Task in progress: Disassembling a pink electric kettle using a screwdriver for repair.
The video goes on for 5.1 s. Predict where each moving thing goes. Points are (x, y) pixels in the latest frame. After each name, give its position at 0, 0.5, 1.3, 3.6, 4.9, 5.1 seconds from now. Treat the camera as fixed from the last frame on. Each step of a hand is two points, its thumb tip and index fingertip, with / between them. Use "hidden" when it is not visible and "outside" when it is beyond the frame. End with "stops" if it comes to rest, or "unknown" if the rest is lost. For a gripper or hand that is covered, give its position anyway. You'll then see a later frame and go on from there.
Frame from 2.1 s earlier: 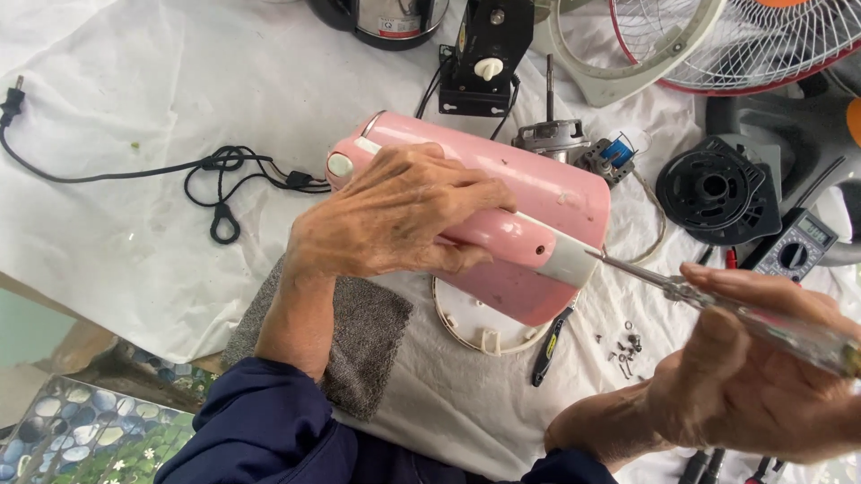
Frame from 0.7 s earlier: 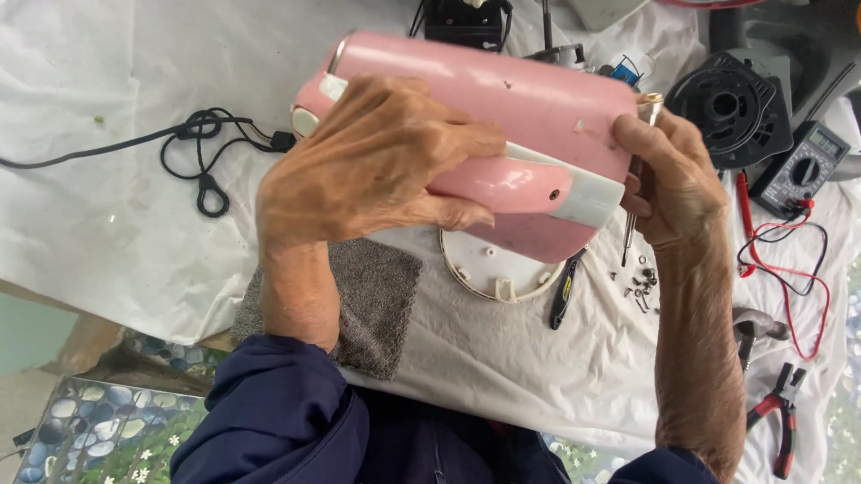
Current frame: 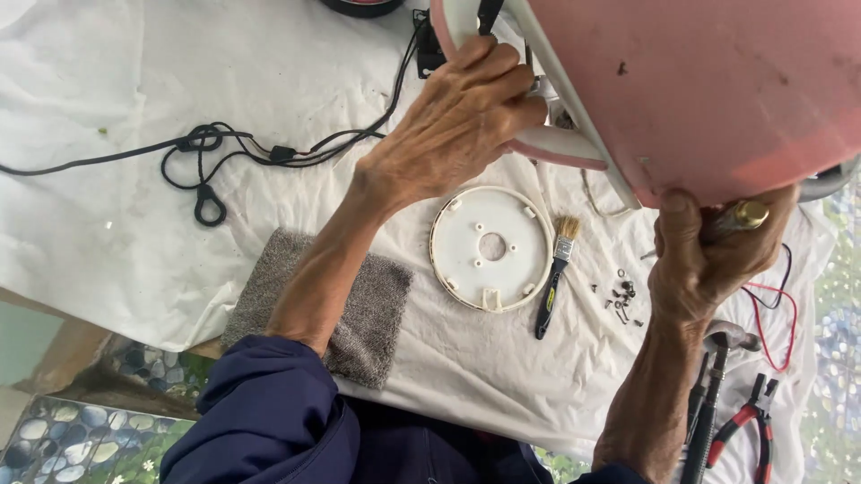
pink electric kettle: (673, 87) (700, 118) (592, 124) (409, 137) (414, 106) (415, 97)
clear-handled screwdriver: (720, 226) (712, 294) (677, 263) (547, 211) (669, 235) (660, 213)
round white kettle base cover: (492, 247) (492, 247) (492, 247) (491, 244) (584, 229) (577, 207)
left hand: (523, 106)/(517, 119) (541, 65)/(558, 81) (503, 199)/(518, 177) (322, 138)/(277, 139) unknown
right hand: (675, 184)/(755, 153) (675, 244)/(755, 225) (726, 182)/(743, 221) (541, 218)/(550, 210) (642, 225)/(645, 221) (628, 206)/(634, 206)

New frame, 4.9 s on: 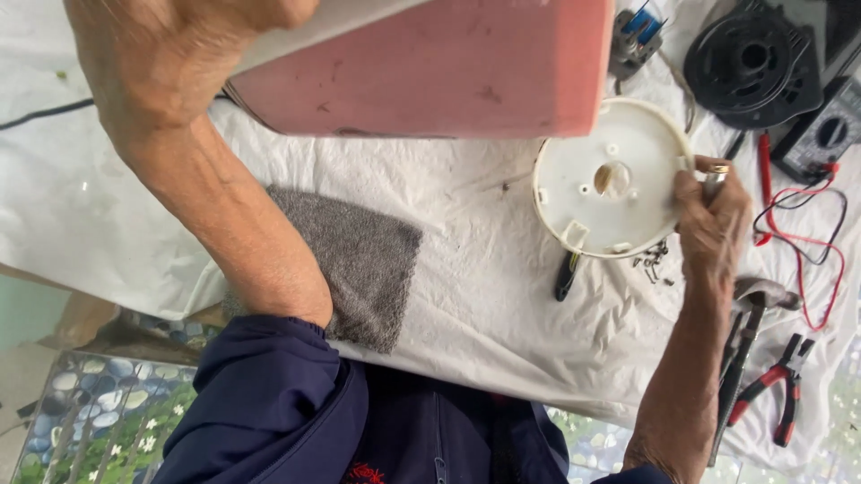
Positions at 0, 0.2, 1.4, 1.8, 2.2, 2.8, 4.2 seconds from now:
pink electric kettle: (415, 26) (415, 10) (387, 8) (391, 19) (386, 15) (424, 88) (432, 120)
clear-handled screwdriver: (713, 186) (704, 159) (613, 201) (683, 198) (660, 176) hidden hidden
round white kettle base cover: (612, 179) (606, 153) (589, 156) (589, 156) (590, 158) (489, 222) (492, 249)
right hand: (682, 174)/(686, 168) (668, 152)/(673, 151) (619, 194)/(625, 185) (673, 189)/(679, 178) (640, 174)/(655, 163) (565, 176)/(573, 150) (561, 181)/(565, 166)

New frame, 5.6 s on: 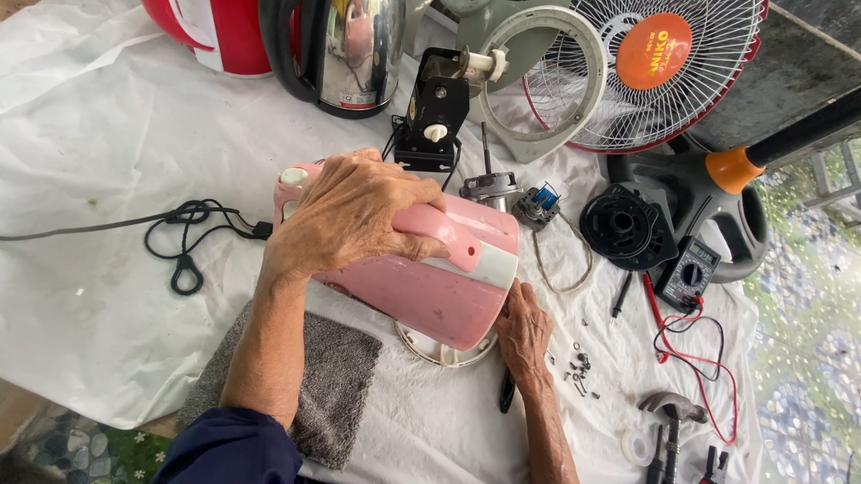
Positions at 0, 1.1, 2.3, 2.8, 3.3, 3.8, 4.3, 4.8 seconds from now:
left hand: (447, 252)/(428, 216) (439, 249)/(428, 217) (445, 255)/(429, 219) (446, 253)/(428, 221) (431, 270)/(422, 217) (430, 267)/(435, 214) (433, 272)/(452, 229) (424, 259)/(446, 230)

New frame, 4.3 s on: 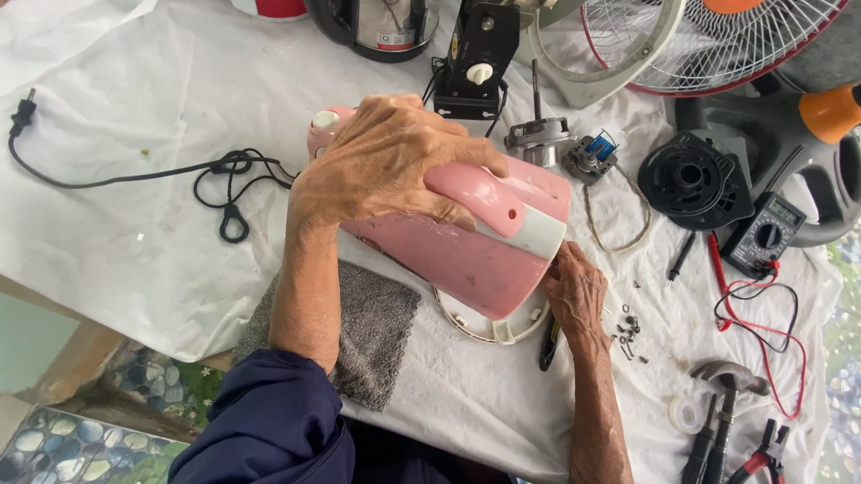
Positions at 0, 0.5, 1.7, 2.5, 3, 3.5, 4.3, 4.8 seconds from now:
pink electric kettle: (451, 215) (441, 216) (450, 201) (457, 196) (468, 194) (474, 190) (455, 200) (452, 196)
clear-handled screwdriver: hidden hidden (623, 262) (617, 247) (594, 330) (586, 341) stops
small screw: hidden hidden hidden hidden (602, 317) (605, 314) (558, 216) (517, 201)
left hand: (475, 222)/(499, 174) (466, 207)/(491, 175) (470, 232)/(479, 190) (473, 204)/(480, 185) (479, 205)/(497, 170) (494, 207)/(498, 168) (472, 205)/(491, 178) (476, 203)/(494, 172)
right hand: (556, 272)/(551, 258) (546, 263)/(549, 249) (587, 260)/(594, 245) (602, 268)/(607, 249) (575, 341)/(578, 324) (603, 320)/(607, 314) (556, 224)/(567, 221) (525, 202)/(528, 202)

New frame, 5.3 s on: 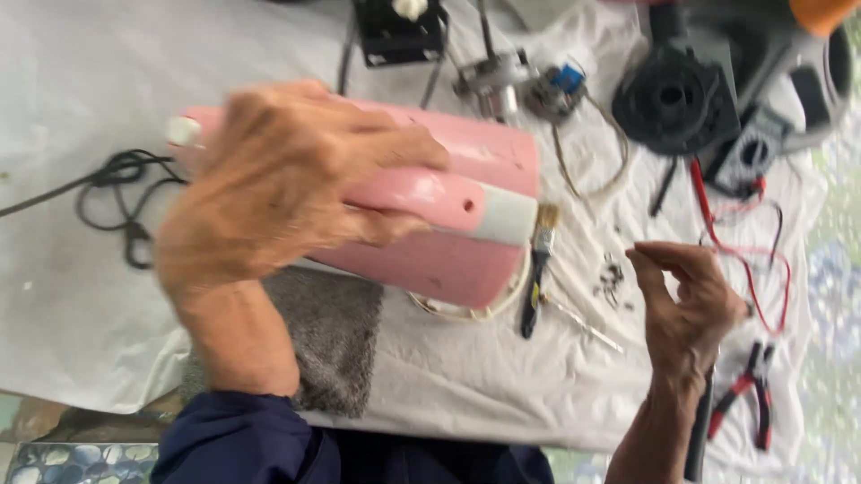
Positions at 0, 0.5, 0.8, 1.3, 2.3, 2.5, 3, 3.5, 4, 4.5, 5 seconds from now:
pink electric kettle: (383, 199) (365, 203) (361, 198) (360, 201) (358, 198) (357, 199) (367, 200) (371, 205) (367, 201) (368, 202) (391, 210)
small screw: (628, 250) (565, 238) (449, 194) (441, 190) hidden hidden (446, 197) (451, 200) (454, 188) (459, 184) (482, 200)
left hand: (416, 200)/(424, 145) (416, 187)/(416, 146) (400, 184)/(408, 156) (389, 183)/(398, 151) (405, 195)/(395, 148) (407, 187)/(418, 151) (397, 185)/(413, 157) (404, 189)/(412, 161) (420, 203)/(419, 144) (390, 200)/(418, 158) (427, 220)/(434, 130)
right hand: (630, 244)/(638, 243) (546, 226)/(570, 223) (459, 187)/(469, 184) (456, 182)/(464, 181) (466, 224)/(460, 193) (469, 231)/(459, 194) (558, 293)/(559, 284) (536, 311)/(551, 294) (572, 286)/(575, 275) (641, 279)/(647, 269) (669, 286)/(672, 282)

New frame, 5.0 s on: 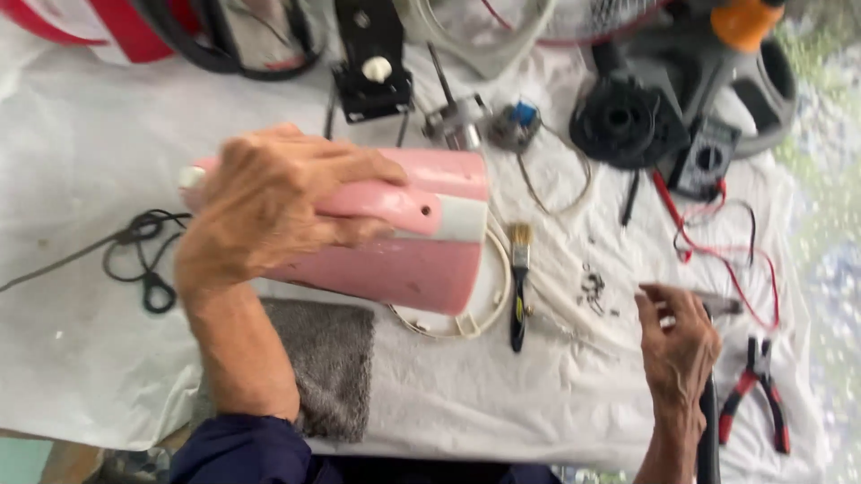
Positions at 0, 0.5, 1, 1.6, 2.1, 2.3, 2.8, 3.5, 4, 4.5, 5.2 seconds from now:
pink electric kettle: (357, 226) (360, 204) (329, 207) (335, 227) (336, 225) stops
clear-handled screwdriver: (572, 335) (572, 335) (559, 309) (655, 156) (539, 154) (502, 153) (490, 157) (475, 168) (477, 139) (483, 159) (464, 168)
small screw: (425, 210) (420, 201) (403, 193) (405, 201) stops
left hand: (385, 230)/(387, 162) (386, 208)/(385, 160) (381, 226)/(379, 163) (379, 222)/(366, 174) (381, 218)/(365, 182) (380, 210)/(367, 178) (371, 209)/(365, 178) (382, 208)/(362, 180) (385, 210)/(362, 174) (384, 206)/(363, 175) (371, 202)/(359, 177)
right hand: (639, 287)/(641, 282) (598, 307)/(599, 304) (544, 317)/(550, 307) (658, 154)/(757, 86) (526, 169)/(642, 102) (488, 156)/(582, 94) (477, 149)/(563, 107) (453, 184)/(541, 123) (476, 144)/(543, 73) (445, 157)/(522, 97) (434, 183)/(486, 122)

